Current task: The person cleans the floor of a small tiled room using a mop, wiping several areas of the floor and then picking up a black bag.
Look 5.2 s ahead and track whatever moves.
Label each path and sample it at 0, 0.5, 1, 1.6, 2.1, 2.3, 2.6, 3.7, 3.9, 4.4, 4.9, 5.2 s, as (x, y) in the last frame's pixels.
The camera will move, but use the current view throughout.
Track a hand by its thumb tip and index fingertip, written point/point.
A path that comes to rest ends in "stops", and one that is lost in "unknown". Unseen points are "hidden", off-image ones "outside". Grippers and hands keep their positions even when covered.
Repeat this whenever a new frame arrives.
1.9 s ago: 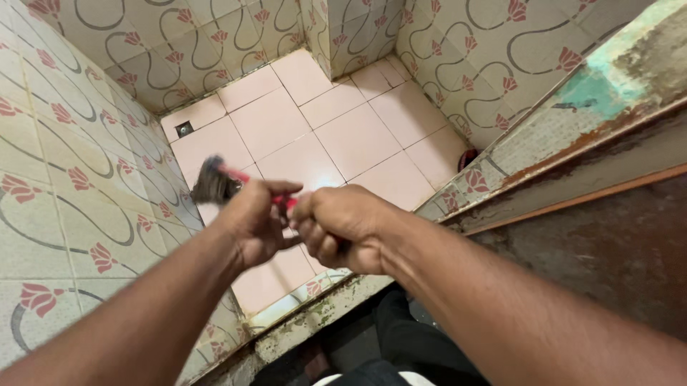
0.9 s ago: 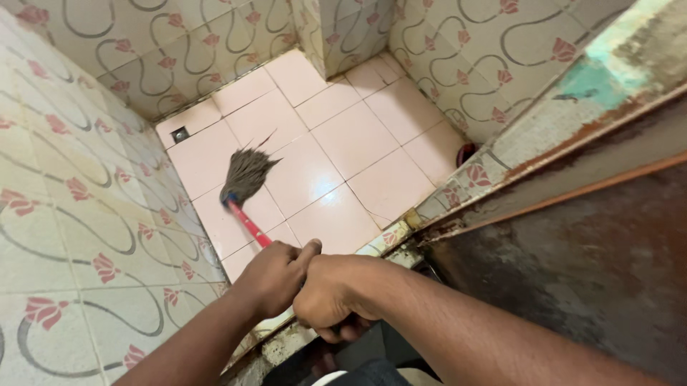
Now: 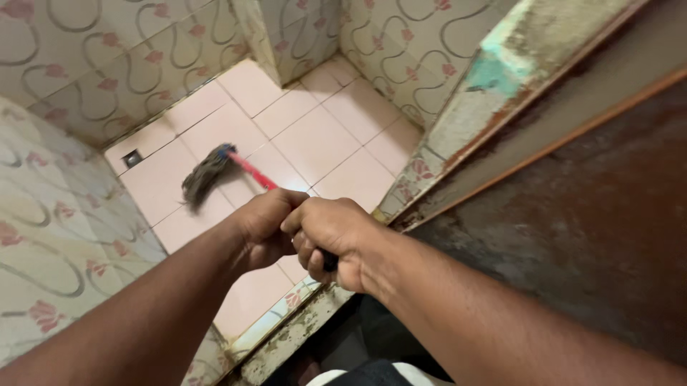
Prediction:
red-handled string mop with black plastic tied on its end: (247, 168) (288, 177) (178, 263) (298, 146) (296, 172) (242, 207) (185, 253) (314, 168) (261, 194) (198, 255) (292, 152) (312, 168)
left hand: (309, 204)/(323, 216) (308, 241)/(316, 248) (260, 271)/(255, 282) (335, 176)/(340, 194) (314, 244)/(322, 245) (282, 251)/(287, 259) (259, 276)/(255, 284) (325, 232)/(337, 228) (293, 252)/(305, 246) (267, 264)/(272, 267) (323, 197)/(323, 199) (325, 228)/(333, 232)
right hand: (291, 224)/(293, 230) (266, 284)/(276, 286) (249, 324)/(256, 329) (311, 207)/(315, 210) (278, 276)/(278, 282) (263, 318)/(260, 321) (262, 336)/(259, 342) (286, 276)/(284, 279) (264, 310)/(268, 316) (255, 317)/(263, 321) (294, 233)/(301, 233) (276, 275)/(276, 279)

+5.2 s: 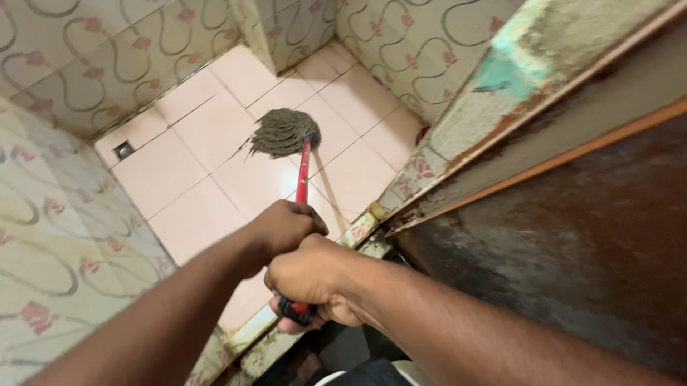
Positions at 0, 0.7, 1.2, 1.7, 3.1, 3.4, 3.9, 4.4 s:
red-handled string mop with black plastic tied on its end: (304, 167) (181, 249) (212, 214) (257, 179) (204, 223) (290, 184) (226, 227) (168, 278)
left hand: (318, 229)/(327, 233) (231, 266)/(230, 258) (285, 203)/(293, 208) (302, 198)/(292, 192) (252, 249)/(274, 252) (295, 218)/(310, 228) (248, 281)/(262, 286) (250, 278)/(270, 277)
right hand: (267, 282)/(267, 286) (235, 240)/(260, 249) outside unknown

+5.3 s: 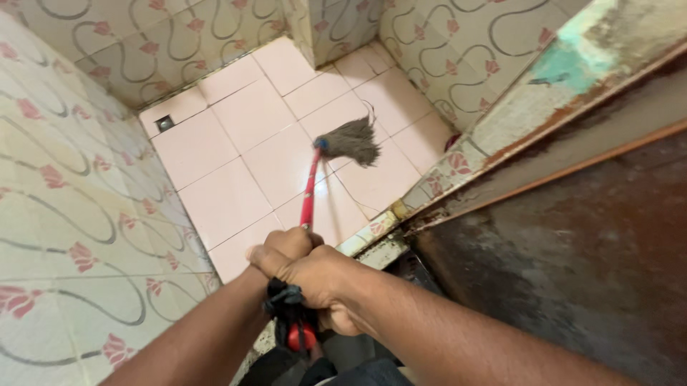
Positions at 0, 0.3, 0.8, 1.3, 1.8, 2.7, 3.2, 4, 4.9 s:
red-handled string mop with black plastic tied on its end: (311, 180) (230, 221) (261, 191) (348, 172) (201, 236) (370, 166) (249, 204) (300, 145) (208, 233)
left hand: (318, 248)/(321, 257) (287, 261)/(296, 270) (312, 212)/(320, 219) (343, 228)/(339, 238) (272, 269)/(275, 276) (351, 236)/(353, 244) (286, 256)/(292, 266) (331, 171)/(330, 177) (276, 223)/(281, 228)
right hand: (256, 244)/(280, 290) (213, 276)/(261, 312) (274, 217)/(291, 257) (291, 205)/(311, 244) (192, 284)/(251, 312) (305, 202)/(328, 244) (215, 257)/(262, 283) (310, 157)/(316, 190) (224, 247)/(287, 243)

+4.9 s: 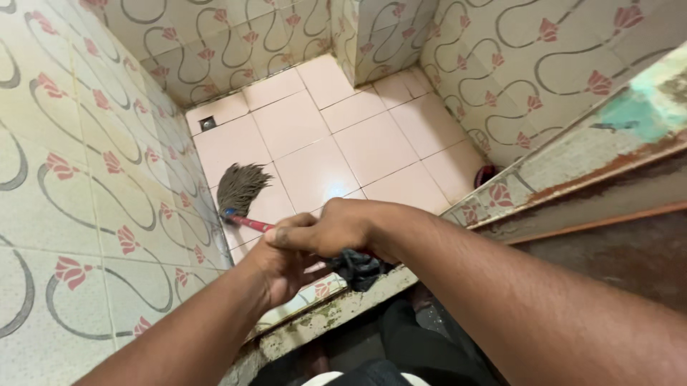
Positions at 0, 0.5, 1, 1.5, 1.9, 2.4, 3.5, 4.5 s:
red-handled string mop with black plastic tied on its end: (252, 224) (315, 119) (361, 183) (267, 231) (280, 187) (407, 172) (315, 162) (270, 219)
left hand: (316, 220)/(319, 226) (361, 130)/(371, 164) (381, 243)/(373, 244) (321, 243)/(316, 274) (347, 180)/(350, 212) (423, 201)/(408, 222) (378, 177)/(379, 198) (327, 246)/(321, 267)
right hand: (272, 238)/(325, 242) (340, 158)/(343, 173) (368, 288)/(360, 267) (346, 307)/(347, 294) (352, 240)/(364, 243) (370, 248)/(377, 247) (367, 211)/(365, 217) (325, 298)/(316, 292)

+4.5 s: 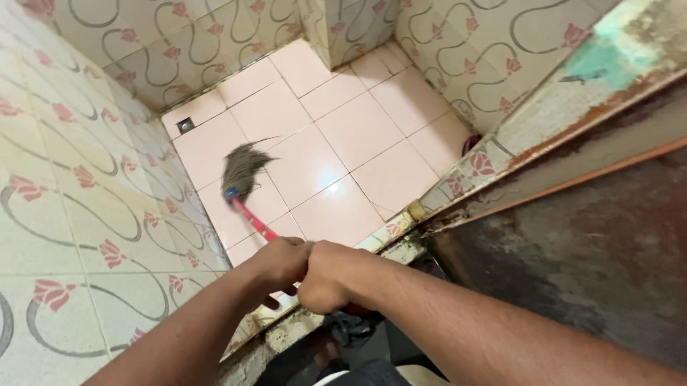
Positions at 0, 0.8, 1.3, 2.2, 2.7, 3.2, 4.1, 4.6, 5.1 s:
red-handled string mop with black plastic tied on its end: (253, 220) (346, 149) (310, 190) (297, 127) (359, 167) (261, 239) (307, 147) (304, 201) (248, 255)
left hand: (314, 240)/(312, 262) (374, 198)/(375, 206) (355, 240)/(350, 246) (356, 159)/(358, 162) (379, 221)/(374, 217) (331, 268)/(322, 278) (353, 193)/(352, 192) (354, 241)/(344, 256) (307, 265)/(291, 276)
right hand: (312, 293)/(306, 287) (365, 241)/(367, 233) (354, 296)/(350, 301) (346, 205)/(362, 210) (351, 271)/(349, 269) (322, 329)/(323, 323) (338, 234)/(341, 235) (337, 304)/(336, 306) (322, 318)/(326, 309)

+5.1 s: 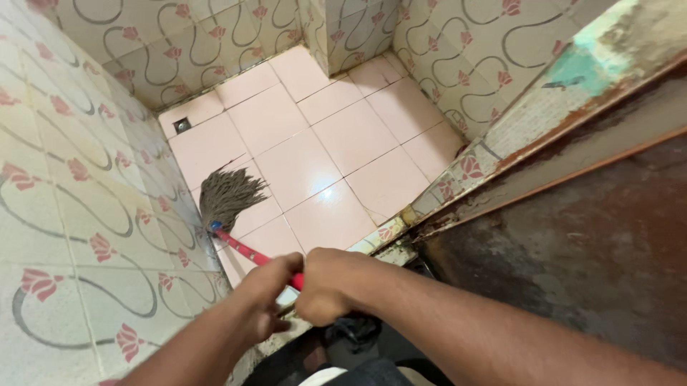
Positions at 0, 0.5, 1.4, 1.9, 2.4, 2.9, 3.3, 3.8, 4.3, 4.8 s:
red-handled string mop with black plastic tied on its end: (245, 250) (274, 131) (276, 214) (234, 260) (276, 119) (334, 171) (259, 227) (245, 230) (330, 110) (347, 175)
left hand: (303, 261)/(287, 273) (341, 151)/(340, 156) (341, 246)/(324, 276) (304, 252)/(312, 265) (327, 150)/(332, 155) (355, 224)/(359, 214) (314, 265)/(316, 262) (311, 228)/(308, 232) (373, 155)/(377, 148) (376, 227)/(373, 230)
right hand: (316, 311)/(321, 303) (349, 205)/(372, 203) (327, 318)/(329, 307) (324, 300)/(331, 282) (318, 187)/(336, 180) (339, 267)/(342, 261) (321, 319)/(324, 313) (317, 262)/(337, 251) (353, 179)/(358, 187) (353, 272)/(350, 267)

